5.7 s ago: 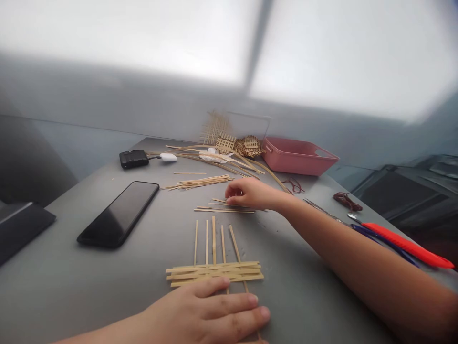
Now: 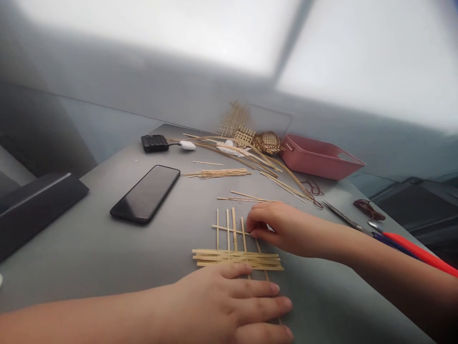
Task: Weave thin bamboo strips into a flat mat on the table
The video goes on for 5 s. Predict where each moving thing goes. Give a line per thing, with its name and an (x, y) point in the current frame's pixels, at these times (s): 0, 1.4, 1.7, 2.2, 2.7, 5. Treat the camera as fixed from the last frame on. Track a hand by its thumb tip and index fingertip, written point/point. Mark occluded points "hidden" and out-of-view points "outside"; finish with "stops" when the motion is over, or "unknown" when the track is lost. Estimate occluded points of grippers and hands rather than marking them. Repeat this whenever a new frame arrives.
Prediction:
thin bamboo strip: (242, 232) (228, 250) (239, 250) (232, 250) (243, 250) (243, 250)
thin bamboo strip: (247, 200) (247, 200) (247, 200) (247, 200) (253, 200) (271, 226)
right hand: (256, 231)/(257, 242) (246, 247)/(243, 264) (256, 245)/(243, 247) (253, 246)/(246, 259) (269, 202)/(264, 204) (277, 222)/(278, 230)

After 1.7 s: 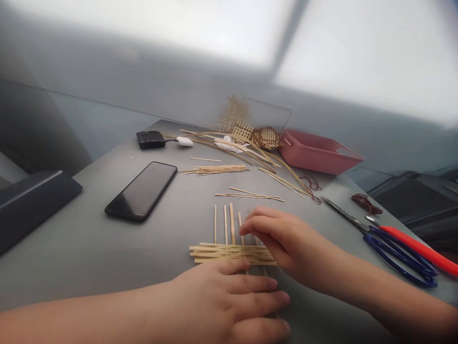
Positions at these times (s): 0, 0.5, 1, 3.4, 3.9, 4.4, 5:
thin bamboo strip: (247, 196) (247, 196) (250, 196) (268, 221) (241, 218) (255, 222) (249, 221)
right hand: (253, 241)/(240, 243) (250, 242)/(243, 255) (267, 198)/(261, 200) (275, 217)/(276, 226) (277, 227)/(280, 228) (261, 222)/(257, 214) (255, 222)/(251, 207)

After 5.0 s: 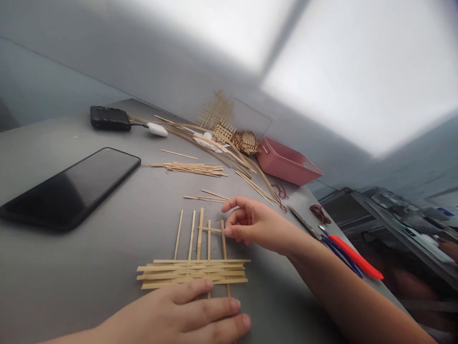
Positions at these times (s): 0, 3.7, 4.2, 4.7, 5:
right hand: (225, 233)/(223, 214) (236, 230)/(234, 237) (233, 236)/(229, 241) (228, 235)/(225, 240) (228, 234)/(228, 241)

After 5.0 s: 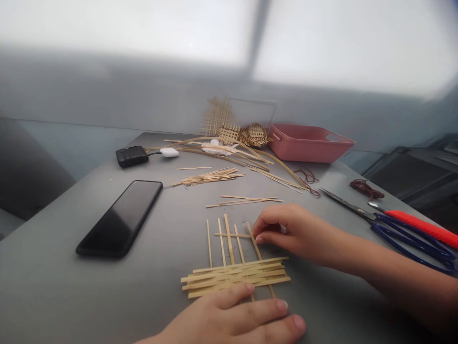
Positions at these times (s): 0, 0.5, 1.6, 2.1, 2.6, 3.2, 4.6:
thin bamboo strip: (245, 236) (250, 235) (230, 249) (224, 250) (223, 251) (205, 260) (227, 264)
left hand: outside/(292, 338) outside outside outside outside/(304, 333) outside/(295, 333) outside/(300, 330)
right hand: (255, 235)/(257, 242) (272, 235)/(275, 242) (270, 244)/(269, 256) (241, 267)/(234, 256) (238, 267)/(227, 253) (225, 272)/(214, 274) (254, 266)/(249, 273)

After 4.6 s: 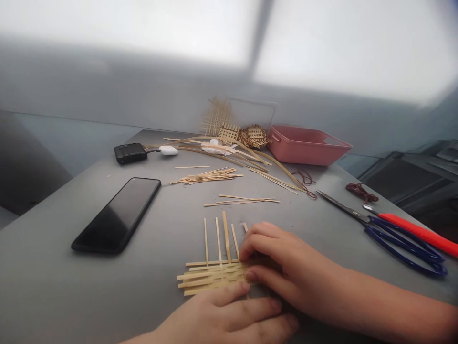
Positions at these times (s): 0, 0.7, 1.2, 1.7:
thin bamboo strip: (223, 262) (210, 264) (228, 263) (228, 263)
right hand: (250, 265)/(244, 272) (233, 268)/(216, 271) (251, 243)/(232, 233) (259, 215)/(250, 210)

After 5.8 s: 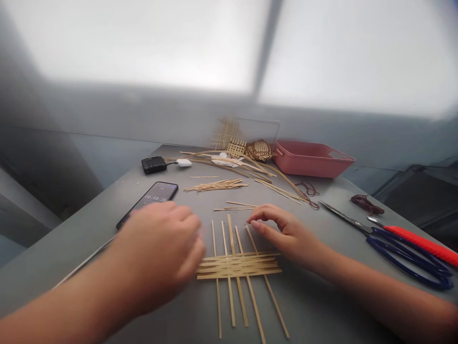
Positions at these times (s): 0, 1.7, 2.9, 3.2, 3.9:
left hand: (209, 239)/(198, 253) (189, 199)/(171, 212) (229, 271)/(229, 269) (225, 266)/(227, 273) (222, 262)/(225, 272)
right hand: (254, 222)/(249, 228) (250, 270)/(247, 263) (242, 270)/(245, 265) (248, 268)/(241, 262) (251, 264)/(246, 271)

